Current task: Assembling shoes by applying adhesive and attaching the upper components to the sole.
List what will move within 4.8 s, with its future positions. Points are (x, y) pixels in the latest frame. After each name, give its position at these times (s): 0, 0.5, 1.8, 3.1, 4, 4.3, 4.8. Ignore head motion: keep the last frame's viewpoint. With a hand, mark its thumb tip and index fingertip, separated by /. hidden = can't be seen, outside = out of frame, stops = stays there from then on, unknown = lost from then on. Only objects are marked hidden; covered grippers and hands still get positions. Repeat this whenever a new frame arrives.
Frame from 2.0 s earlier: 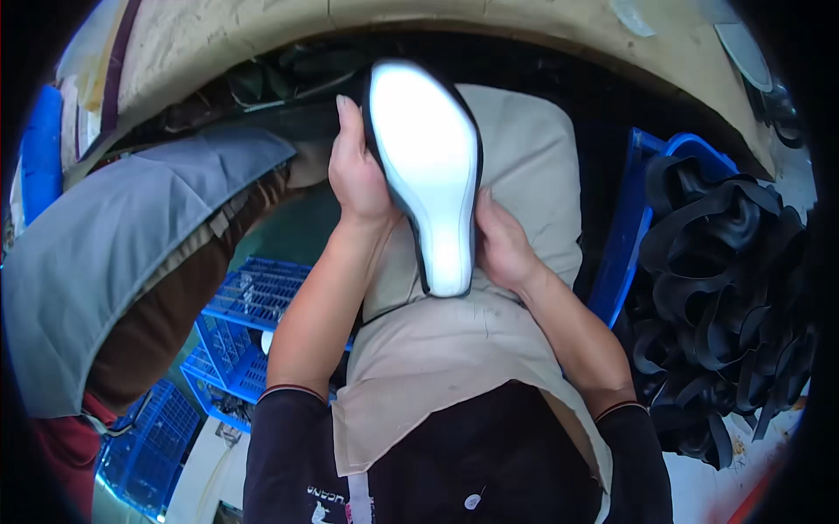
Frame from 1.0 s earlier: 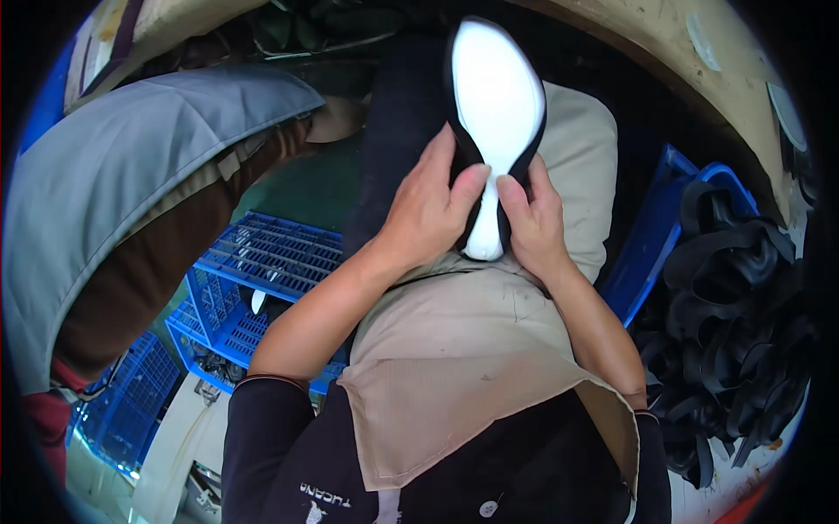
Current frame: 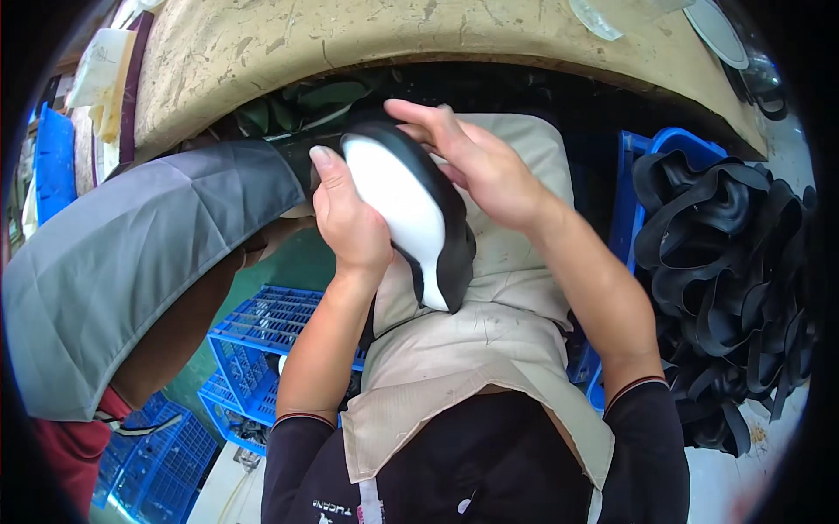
black cross-strap wedge sandal: (414, 210) (422, 203) (369, 133) (340, 267) (353, 259) (321, 253) (378, 245)
left hand: (314, 150)/(379, 144) (348, 165)/(391, 163) (189, 205)/(234, 153) (280, 226)/(297, 173) (329, 234)/(311, 187) (224, 200)/(265, 168) (269, 180)/(341, 151)
right hand: (420, 134)/(399, 121) (448, 226)/(452, 173) (537, 134)/(493, 113) (325, 222)/(303, 185) (355, 268)/(341, 196) (340, 295)/(314, 202) (381, 191)/(394, 218)

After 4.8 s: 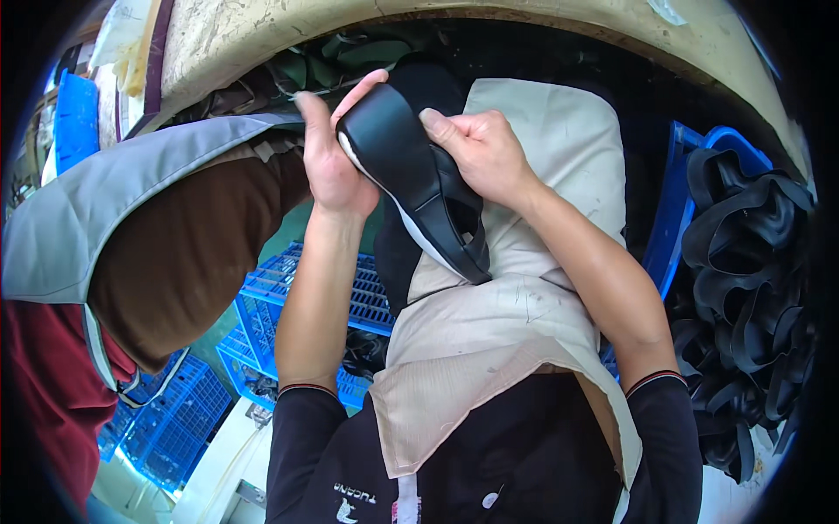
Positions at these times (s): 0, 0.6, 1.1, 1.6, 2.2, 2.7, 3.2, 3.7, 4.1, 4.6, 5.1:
black cross-strap wedge sandal: (419, 186) (453, 168) (434, 184) (415, 194) (387, 128) (470, 200) (417, 190) (404, 189) (309, 302) hidden hidden
left hand: (303, 105)/(387, 82) (430, 213)/(417, 135) (413, 207)/(390, 145) (384, 179)/(372, 144) (399, 200)/(415, 138) (415, 241)/(506, 215) (381, 208)/(461, 206) (388, 214)/(438, 196) (323, 353)/(337, 334) (394, 235)/(379, 206) (491, 150)/(479, 140)
right hand: (429, 127)/(440, 160) (534, 154)/(500, 136) (460, 203)/(459, 196) (444, 209)/(455, 213) (483, 273)/(500, 160) (510, 132)/(505, 34) (456, 181)/(452, 112) (412, 262)/(411, 159) (469, 221)/(443, 140) unknown

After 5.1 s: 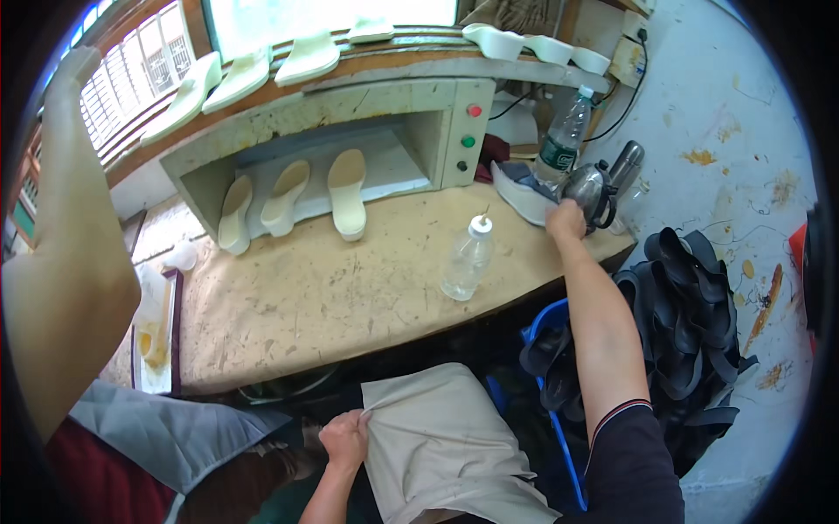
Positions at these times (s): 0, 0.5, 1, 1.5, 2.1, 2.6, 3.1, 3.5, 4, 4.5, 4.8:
dark shoe upper with white insole: (527, 194) (582, 154) (476, 409) (333, 449) (364, 441) (340, 449) (379, 408) (371, 412) (381, 424) (394, 422) (397, 419)
white wedge sole: (347, 193) (347, 193) (347, 193) (347, 193) (335, 284) (376, 309) (440, 403) (434, 415) (425, 411) (417, 426) (416, 440)
left hand: (372, 419)/(368, 417) (303, 418)/(305, 419) (264, 447)/(252, 439) (253, 471)/(234, 443) (292, 442)/(273, 425) (269, 446)/(271, 434) (331, 391)/(343, 382) (310, 404)/(326, 398) (315, 407)/(331, 402) stops
right hand: (555, 205)/(564, 203) (553, 139)/(577, 124) (229, 455)/(217, 436) (208, 339)/(208, 315) (318, 347)/(300, 309) (347, 377)/(334, 359) (433, 408)/(416, 396) (393, 426)/(382, 416) (376, 421)/(378, 417) (372, 417)/(374, 411) (374, 422)/(381, 417)

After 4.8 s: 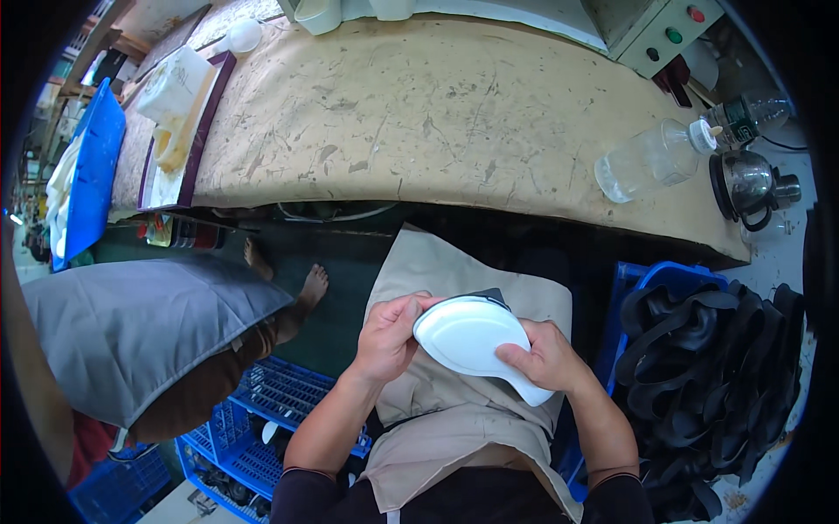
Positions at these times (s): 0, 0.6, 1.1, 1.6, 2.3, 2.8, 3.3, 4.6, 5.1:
dark shoe upper with white insole: (478, 314) (495, 348) (496, 311) (433, 330) (443, 344) (449, 334) (439, 341) (448, 360) (437, 349)
white wedge sole: (480, 345) (495, 382) (574, 340) (474, 362) (473, 355) (484, 320) (482, 328) (460, 380) (442, 362)
left hand: (412, 299)/(444, 295) (455, 375)/(479, 337) (436, 368)/(443, 303) (413, 280)/(430, 261) (430, 289)/(449, 282) (437, 278)/(453, 269) (435, 289)/(455, 275) (447, 377)/(453, 351) (439, 385)/(439, 331)
right hand: (495, 352)/(499, 339) (496, 384)/(508, 373) (633, 347)/(578, 286) (480, 379)/(475, 322) (478, 364)/(470, 325) (482, 361)/(477, 310) (482, 380)/(474, 308) (466, 394)/(468, 336) (453, 378)/(465, 320)

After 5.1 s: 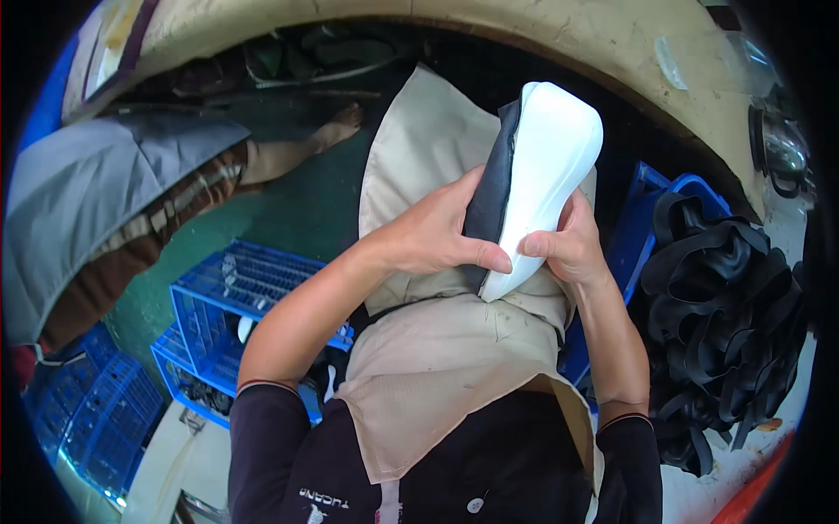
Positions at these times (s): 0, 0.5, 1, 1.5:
dark shoe upper with white insole: (493, 190) (578, 113) (511, 144) (486, 146)
white wedge sole: (544, 181) (523, 80) (463, 127) (440, 130)
left hand: (502, 239)/(496, 165) (525, 71)/(475, 48) (473, 110)/(447, 100) (448, 111)/(420, 100)
right hand: (518, 232)/(525, 161) (621, 143)/(600, 95) (522, 126)/(518, 108) (488, 116)/(489, 104)

